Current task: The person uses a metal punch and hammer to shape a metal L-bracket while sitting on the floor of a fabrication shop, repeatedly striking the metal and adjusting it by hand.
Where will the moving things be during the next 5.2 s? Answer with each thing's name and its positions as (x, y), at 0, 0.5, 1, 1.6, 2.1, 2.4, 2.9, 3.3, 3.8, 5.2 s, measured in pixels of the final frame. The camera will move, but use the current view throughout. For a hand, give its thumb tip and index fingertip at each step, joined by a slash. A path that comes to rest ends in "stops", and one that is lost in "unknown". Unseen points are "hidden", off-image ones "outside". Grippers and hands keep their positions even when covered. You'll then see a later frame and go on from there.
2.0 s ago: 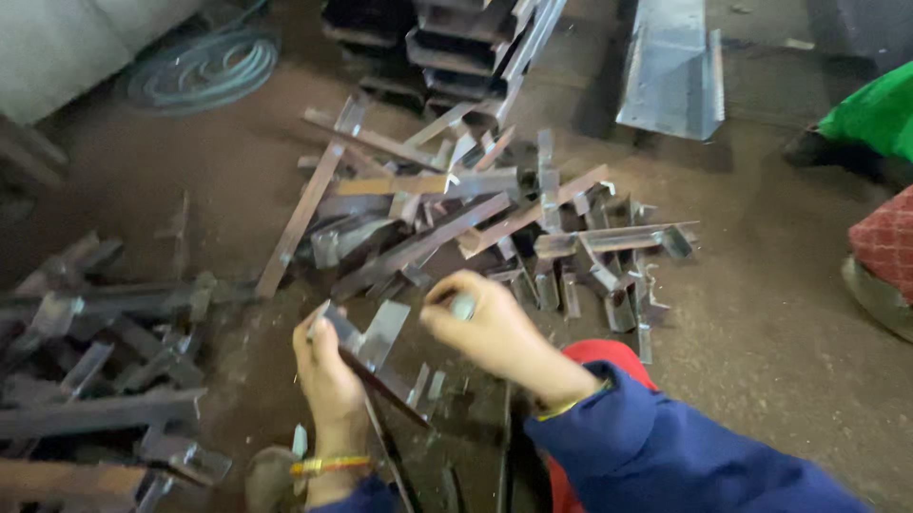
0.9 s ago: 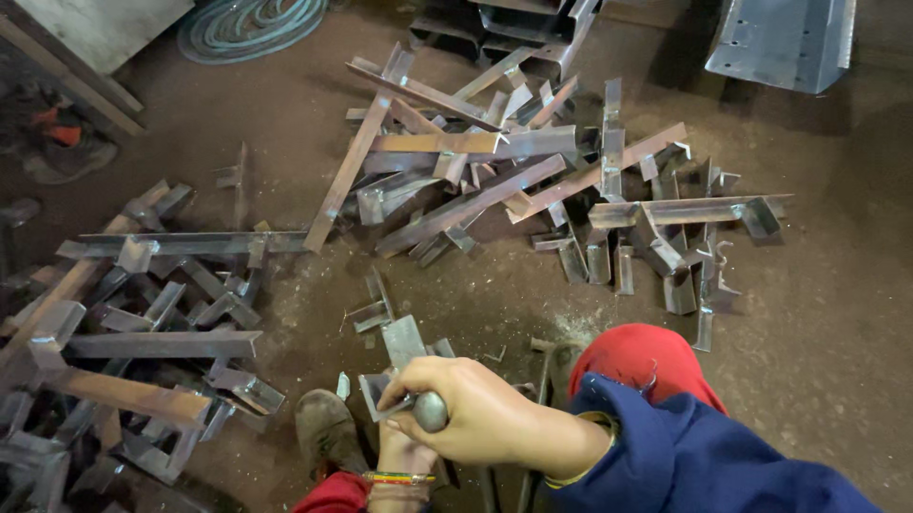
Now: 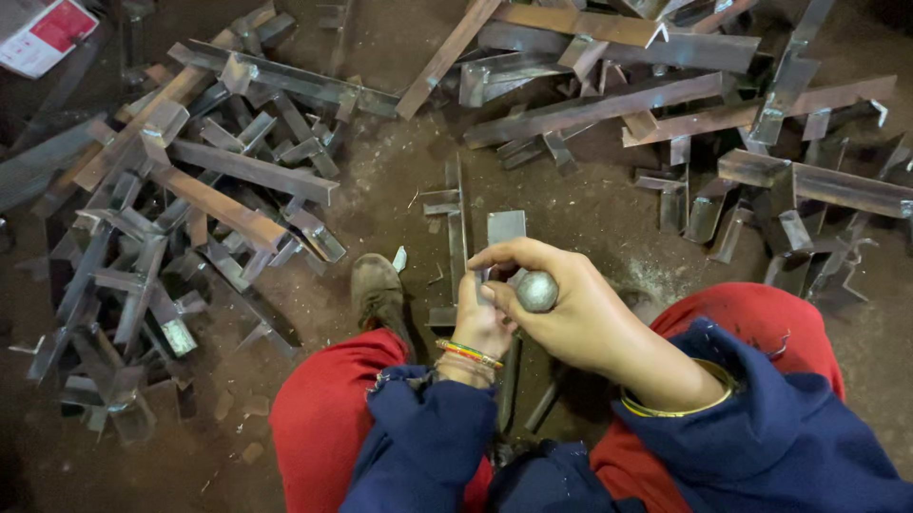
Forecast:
steel angle bracket with welded tabs: (499, 245) (486, 290) (482, 275) (427, 263) (409, 215) (399, 208) (399, 209) (400, 208) (411, 207) (410, 214)
large twist drill bit: (536, 292) (502, 361) (496, 334) (556, 249) (501, 218) (472, 248) (457, 251) (451, 257) (469, 269) (535, 310)
left hand: (488, 264)/(506, 262) (474, 257)/(501, 252) (428, 280)/(465, 269) (336, 211)/(368, 216) (335, 143)/(364, 150) (337, 143)/(362, 148) (338, 146)/(361, 150) (347, 142)/(369, 147) (361, 134)/(385, 141) (333, 134)/(357, 141)
right hand: (488, 293)/(477, 267) (461, 387)/(451, 361) (452, 353)/(441, 329) (525, 185)/(535, 191) (508, 175)/(509, 190) (485, 206)/(484, 219) (468, 210)/(468, 237) (458, 224)/(463, 242) (479, 236)/(480, 258) (546, 327)/(550, 312)

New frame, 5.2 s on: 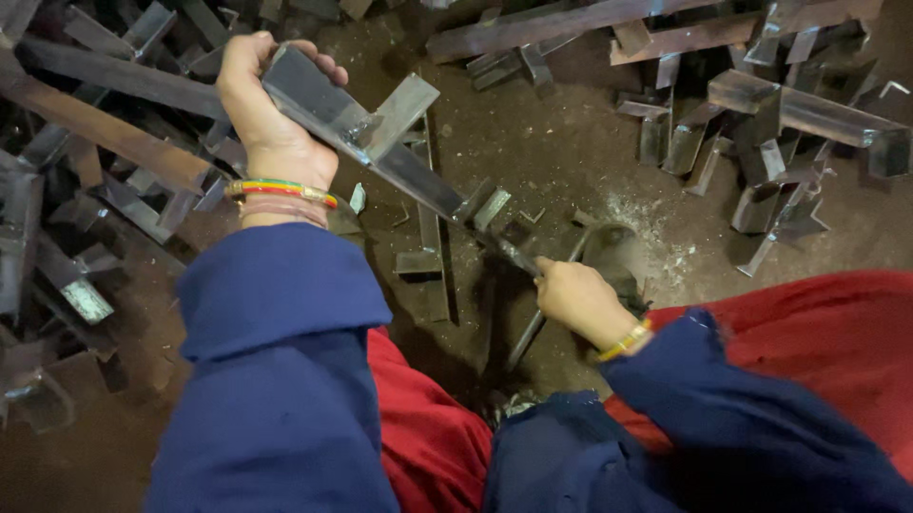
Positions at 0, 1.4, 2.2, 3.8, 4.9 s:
steel angle bracket with welded tabs: (378, 154) (388, 149) (397, 145) hidden hidden
large twist drill bit: (521, 261) (519, 266) (564, 231) (568, 213) (560, 246)
left hand: (254, 32)/(293, 45) (267, 20)/(314, 35) (314, 23)/(357, 38) unknown
right hand: (536, 279)/(536, 261) (545, 287)/(540, 259) (589, 252)/(590, 232) (588, 215)/(599, 196) (564, 256)/(573, 239)

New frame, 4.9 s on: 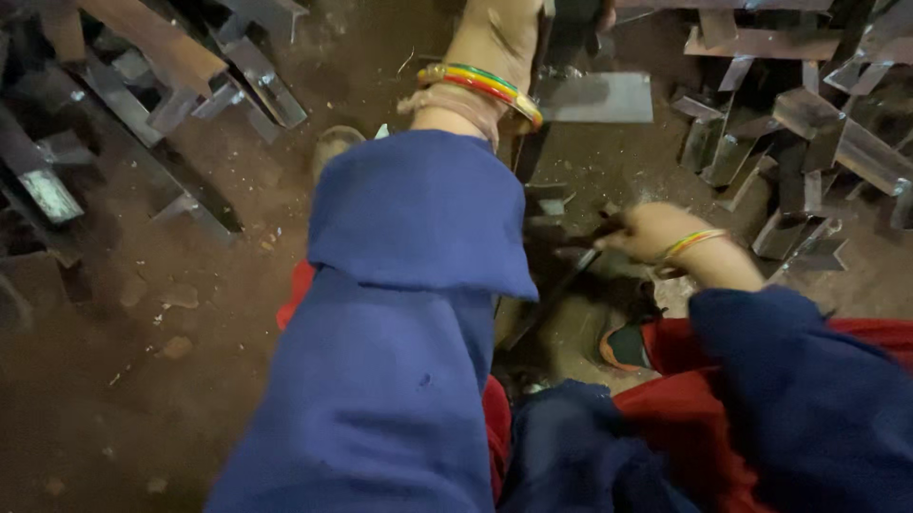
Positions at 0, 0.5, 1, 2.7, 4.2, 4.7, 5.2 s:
steel angle bracket with welded tabs: hidden hidden hidden hidden (510, 99) (511, 88) (524, 74)
large twist drill bit: (592, 238) (579, 241) (576, 228) (593, 217) (546, 224) (552, 227) (807, 107)
right hand: (596, 249)/(605, 232) (596, 250)/(604, 235) (603, 238)/(612, 227) (613, 227)/(621, 207) (564, 232)/(584, 232) (571, 236)/(589, 233) (828, 178)/(869, 107)

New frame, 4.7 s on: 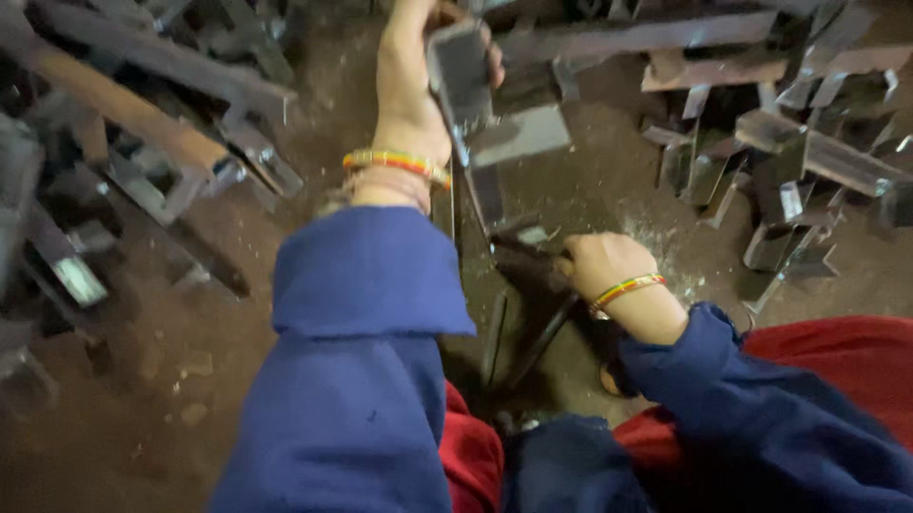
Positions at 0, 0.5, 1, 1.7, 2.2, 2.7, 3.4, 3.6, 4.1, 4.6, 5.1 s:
steel angle bracket with welded tabs: (476, 143) (485, 131) (482, 134) (563, 217) (529, 226) (530, 286) (416, 169) (488, 195) (503, 200) (509, 248) (500, 180)
large twist drill bit: (539, 256) (747, 134) (654, 154) (624, 138) (604, 152) (584, 188) (828, 131) (815, 128) (689, 132) (685, 118) (698, 114)
left hand: outside/(461, 28) outside/(477, 20) outside/(468, 25) (477, 125)/(536, 147) (491, 199)/(505, 205) (508, 238)/(523, 239) (486, 192)/(455, 184) (531, 217)/(493, 201) (522, 191)/(454, 135) (480, 105)/(485, 112) (440, 11)/(475, 56)
right hand: (558, 264)/(575, 259) (775, 196)/(805, 129) (692, 223)/(717, 166) (602, 171)/(599, 185) (588, 186)/(589, 205) (591, 234)/(588, 237) (835, 130)/(808, 155) (809, 139)/(789, 151) (678, 173)/(658, 173) (669, 159)/(655, 160) (689, 176)/(672, 160)

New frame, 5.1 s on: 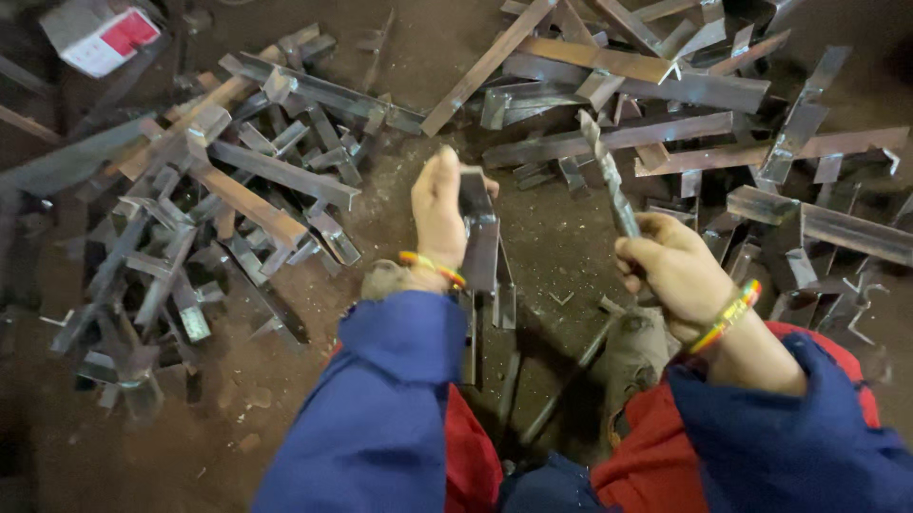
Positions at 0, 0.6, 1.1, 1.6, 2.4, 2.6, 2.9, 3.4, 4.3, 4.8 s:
steel angle bracket with welded tabs: (482, 242) (470, 215) (483, 202) (497, 182) (497, 194) (499, 203) (501, 204) (505, 195) (505, 204) (506, 196)
large twist drill bit: (619, 202) (581, 273) (578, 205) (496, 118) (491, 142) (490, 140) (507, 132) (491, 147) (517, 121) (475, 135)
left hand: (441, 152)/(466, 172) (442, 132)/(466, 145) (467, 122)/(490, 147) (474, 119)/(499, 137) (481, 126)/(506, 146) (485, 132)/(506, 149) (488, 129)/(507, 145) (493, 127)/(513, 146) stops
right hand: (618, 242)/(611, 233) (636, 329)/(616, 277) (638, 214)/(628, 194) (581, 8)/(564, 60) (572, 99)/(569, 131) (564, 98)/(563, 130) (589, 96)/(581, 128) (564, 112)/(563, 142) (600, 100)/(590, 135) (550, 96)/(547, 131)

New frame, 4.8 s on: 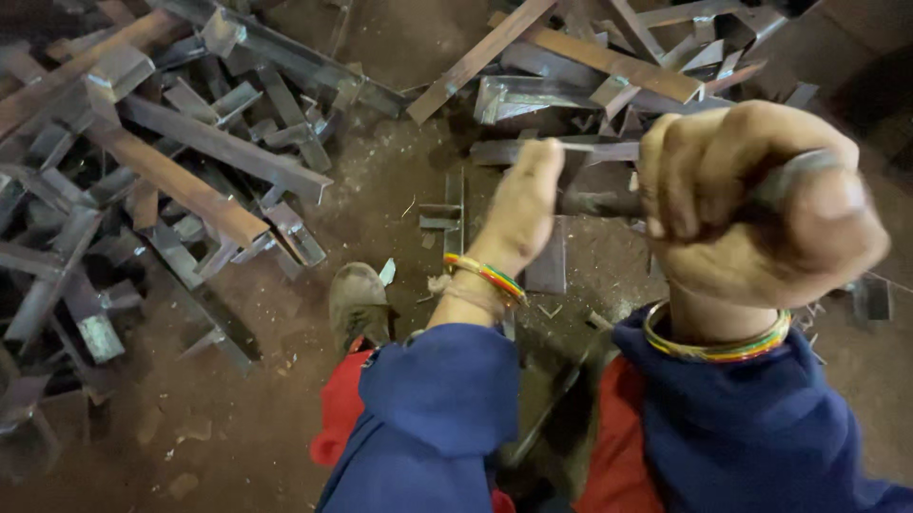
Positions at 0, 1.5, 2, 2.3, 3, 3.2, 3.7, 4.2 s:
large twist drill bit: (635, 205) (667, 195) (715, 194) (679, 200) (693, 198) (675, 192) (730, 182) (715, 185)
left hand: (558, 146)/(565, 166) (533, 142)/(541, 163) (536, 149)/(543, 175) (526, 146)/(532, 173) (545, 144)/(547, 169) (560, 147)/(557, 171) (558, 138)/(556, 164) (561, 136)/(559, 166)
right hand: (823, 197)/(756, 222) (792, 207)/(786, 237) (851, 209)/(843, 239) (805, 208)/(805, 236) (804, 205)/(810, 222) (850, 207)/(846, 207) (846, 210)/(848, 222) (798, 196)/(808, 211)

